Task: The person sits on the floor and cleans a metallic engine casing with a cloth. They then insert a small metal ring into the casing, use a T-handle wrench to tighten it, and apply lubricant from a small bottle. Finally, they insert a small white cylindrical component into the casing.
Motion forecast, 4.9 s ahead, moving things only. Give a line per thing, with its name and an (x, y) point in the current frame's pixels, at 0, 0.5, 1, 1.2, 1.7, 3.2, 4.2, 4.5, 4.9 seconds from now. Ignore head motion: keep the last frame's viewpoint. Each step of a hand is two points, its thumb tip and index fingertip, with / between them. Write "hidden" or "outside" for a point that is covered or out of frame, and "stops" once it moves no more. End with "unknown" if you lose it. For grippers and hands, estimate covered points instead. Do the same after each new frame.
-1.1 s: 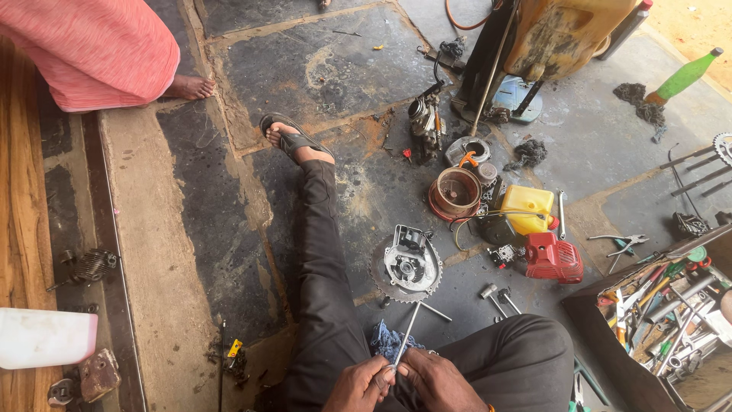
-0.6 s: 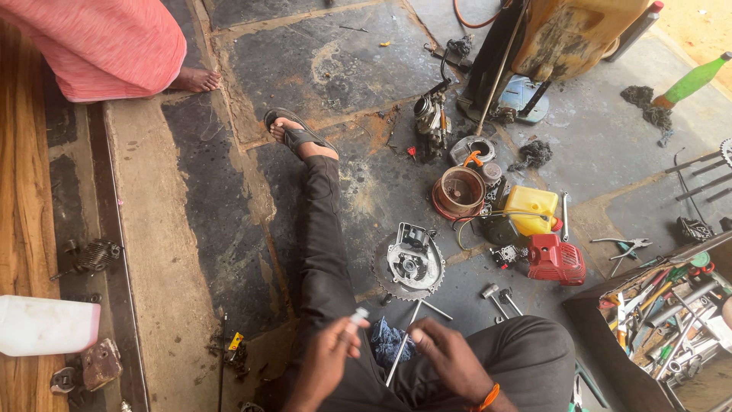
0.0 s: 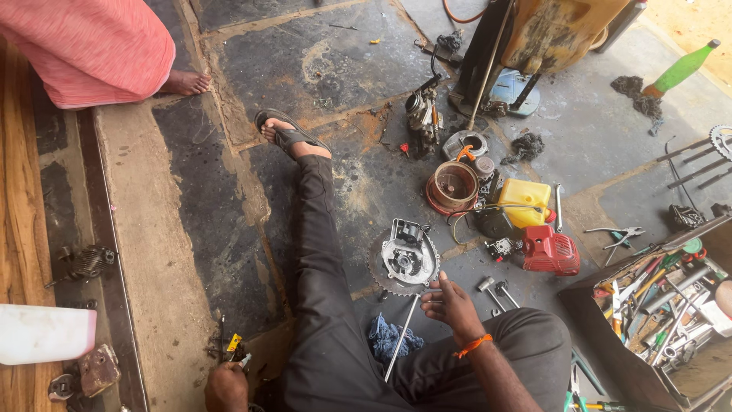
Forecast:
metal engine casing: (408, 254) (408, 254) (410, 254) (421, 265) (437, 304) (454, 408) (436, 348) (420, 336) (412, 334)
left hand: (239, 359)/(239, 361) (237, 353)/(231, 357) (323, 310)/(320, 300) (363, 288)/(358, 272) (361, 278)/(392, 261) (398, 349)/(419, 360) (411, 349)/(413, 310) (386, 308)/(392, 293) (376, 306)/(385, 288)
right hand: (444, 275)/(432, 286) (427, 270)/(419, 277) (431, 272)/(426, 267) (449, 284)/(450, 279) (476, 317)/(482, 295) (517, 409)/(483, 388) (478, 387)/(464, 370) (472, 355)/(456, 352) (454, 360)/(431, 343)

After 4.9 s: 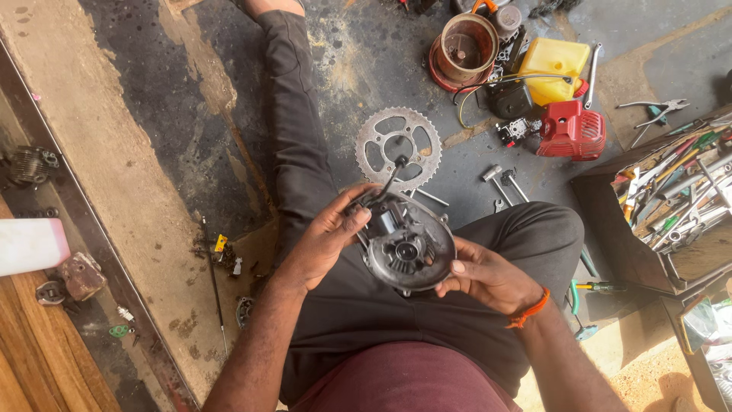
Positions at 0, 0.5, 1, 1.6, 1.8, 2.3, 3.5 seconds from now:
metal engine casing: (405, 241) (382, 139) (375, 160) (336, 150) (332, 157) (317, 150) (340, 147)
left hand: (363, 208)/(376, 186) (346, 183)/(342, 168) (348, 154)/(332, 146) (311, 161)/(300, 155) (311, 170)/(306, 169) (318, 157)/(300, 157) (311, 142)/(283, 139)
right hand: (452, 261)/(427, 242) (401, 182)/(405, 143) (397, 199)/(396, 160) (527, 271)/(573, 258) (519, 289)/(542, 276) (664, 295)/(668, 291) (695, 324)/(712, 342)

